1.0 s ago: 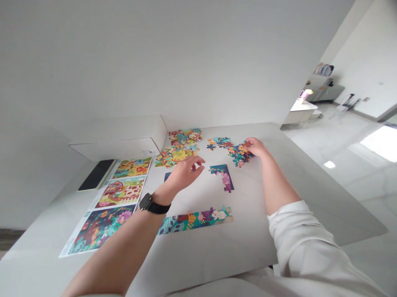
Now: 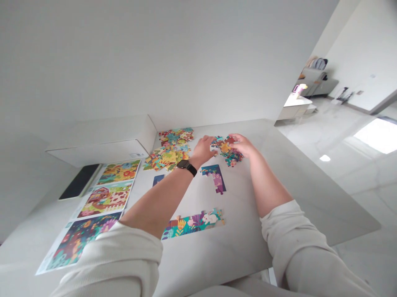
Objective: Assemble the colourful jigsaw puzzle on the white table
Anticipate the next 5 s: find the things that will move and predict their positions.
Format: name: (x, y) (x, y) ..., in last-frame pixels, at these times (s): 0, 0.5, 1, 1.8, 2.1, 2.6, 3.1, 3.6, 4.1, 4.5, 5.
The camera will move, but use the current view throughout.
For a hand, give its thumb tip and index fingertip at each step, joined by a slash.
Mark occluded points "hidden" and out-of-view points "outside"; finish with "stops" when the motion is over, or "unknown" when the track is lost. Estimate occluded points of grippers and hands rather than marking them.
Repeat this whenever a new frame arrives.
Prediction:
green and yellow corner puzzle piece: hidden hidden hidden (201, 154) (191, 177) (188, 192) (183, 202) (180, 191) (187, 197) (182, 196) (199, 189)
left hand: (215, 152)/(217, 143) (212, 147)/(213, 148) (212, 152)/(214, 148) (177, 156)/(180, 155) (164, 180)/(167, 179) (176, 194)/(179, 189) (184, 199)/(182, 196) (179, 193)/(176, 197) (187, 201)/(184, 199) (182, 196)/(179, 199) (190, 206)/(192, 199)
right hand: (228, 146)/(227, 136) (234, 147)/(233, 142) (227, 157)/(227, 152) (202, 151)/(205, 147) (193, 176)/(195, 166) (189, 190)/(191, 183) (183, 195)/(186, 188) (183, 193)/(191, 193) (186, 189)/(192, 189) (186, 201)/(182, 190) (210, 195)/(198, 192)

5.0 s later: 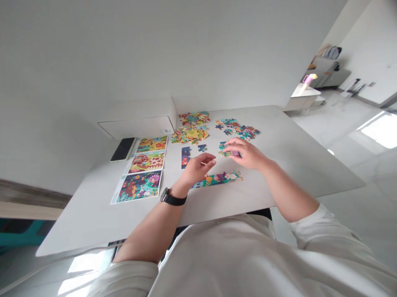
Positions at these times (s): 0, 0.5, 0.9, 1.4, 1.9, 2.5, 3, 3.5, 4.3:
green and yellow corner puzzle piece: (224, 149) (242, 172) (242, 174) (242, 174) (242, 174) (246, 175) stops
left hand: (217, 162)/(216, 160) (233, 183)/(238, 176) (234, 182)/(240, 178) (233, 181)/(240, 178) (234, 181)/(240, 177) (223, 164)/(223, 169) (201, 147)/(203, 150) (203, 150)/(204, 151) (205, 151)/(206, 153)
right hand: (231, 156)/(222, 153) (250, 176)/(244, 173) (250, 177)/(243, 176) (249, 178)/(243, 176) (249, 177)/(244, 176) (251, 160)/(245, 158) (244, 134)/(243, 133) (246, 133)/(244, 133) (243, 135)/(242, 136)

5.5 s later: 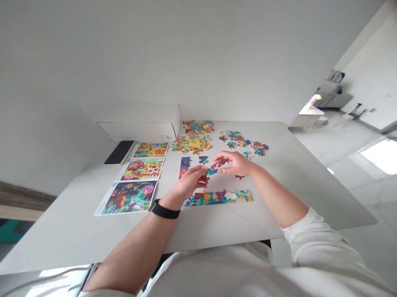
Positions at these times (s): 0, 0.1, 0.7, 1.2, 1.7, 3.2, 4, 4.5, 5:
purple and green edge puzzle piece: (213, 169) (212, 170) (215, 170) (216, 170) (216, 170) (245, 186) stops
left hand: (209, 167)/(207, 172) (211, 168)/(206, 173) (214, 169)/(209, 175) (216, 170)/(211, 176) (215, 169)/(209, 176) (239, 205)/(244, 195) (238, 199)/(242, 193) (237, 198)/(242, 191) (239, 197)/(244, 188)
right hand: (217, 173)/(214, 162) (217, 173)/(212, 162) (217, 168)/(221, 173) (218, 168)/(222, 173) (220, 174)/(217, 164) (248, 188)/(245, 185) (248, 186)/(243, 184) stops

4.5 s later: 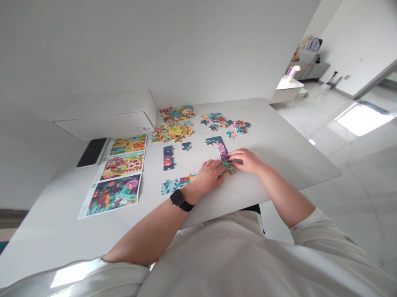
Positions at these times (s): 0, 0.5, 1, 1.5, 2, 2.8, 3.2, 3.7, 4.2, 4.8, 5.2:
left hand: (224, 176)/(228, 169) (225, 175)/(230, 166) (225, 175)/(229, 167) (227, 176)/(231, 169) (178, 158)/(180, 149) (175, 161)/(173, 153) (167, 151)/(171, 148) (186, 133)/(188, 136) (206, 128)/(207, 125) (209, 130)/(210, 120) (203, 130)/(203, 121)
right hand: (232, 162)/(227, 162) (233, 162)/(228, 162) (232, 163)/(227, 162) (233, 163)/(228, 162) (232, 164)/(228, 162) (234, 154)/(231, 154) (238, 131)/(234, 129) (219, 127)/(218, 127) (233, 121)/(231, 118) (227, 124)/(227, 121) (222, 130)/(224, 125)

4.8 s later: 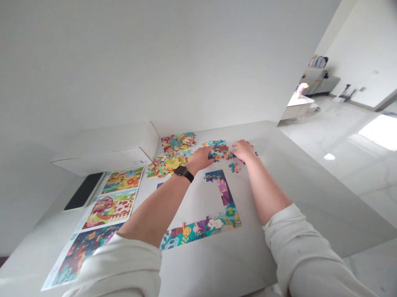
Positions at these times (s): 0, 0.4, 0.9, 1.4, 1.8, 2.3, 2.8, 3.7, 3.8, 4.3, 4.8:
teal and dark blue puzzle piece: hidden hidden hidden hidden hidden hidden (230, 147) (185, 200) (183, 198) (186, 197) (178, 200)
left hand: (212, 160)/(213, 148) (205, 159)/(206, 149) (207, 151)/(205, 143) (215, 153)/(218, 146) (211, 150)/(212, 140) (210, 155)/(215, 144) (196, 158)/(200, 146) (181, 206)/(178, 205) (179, 203)/(175, 203) (179, 201)/(179, 206) (170, 201)/(171, 200)
right hand: (232, 151)/(232, 147) (226, 158)/(229, 152) (227, 148)/(227, 145) (227, 148)/(226, 146) (221, 154)/(220, 147) (223, 154)/(222, 146) (226, 147)/(224, 145) (188, 199)/(189, 190) (188, 199)/(190, 193) (190, 198)/(195, 200) (188, 210)/(190, 211)

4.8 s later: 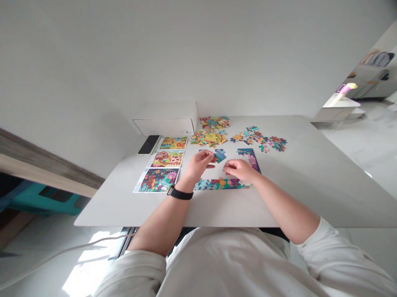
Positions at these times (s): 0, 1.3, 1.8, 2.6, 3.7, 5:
teal and dark blue puzzle piece: (220, 156) (219, 162) (217, 158) (258, 138) (231, 153) (221, 163)
left hand: (216, 154)/(213, 157) (217, 162)/(214, 160) (215, 160)/(211, 158) (205, 146)/(204, 154) (223, 161)/(219, 160) (219, 161)/(221, 159)
right hand: (223, 168)/(224, 170) (222, 166)/(223, 168) (225, 163)/(225, 162) (260, 140)/(263, 143) (236, 152)/(237, 156) (226, 170)/(222, 160)

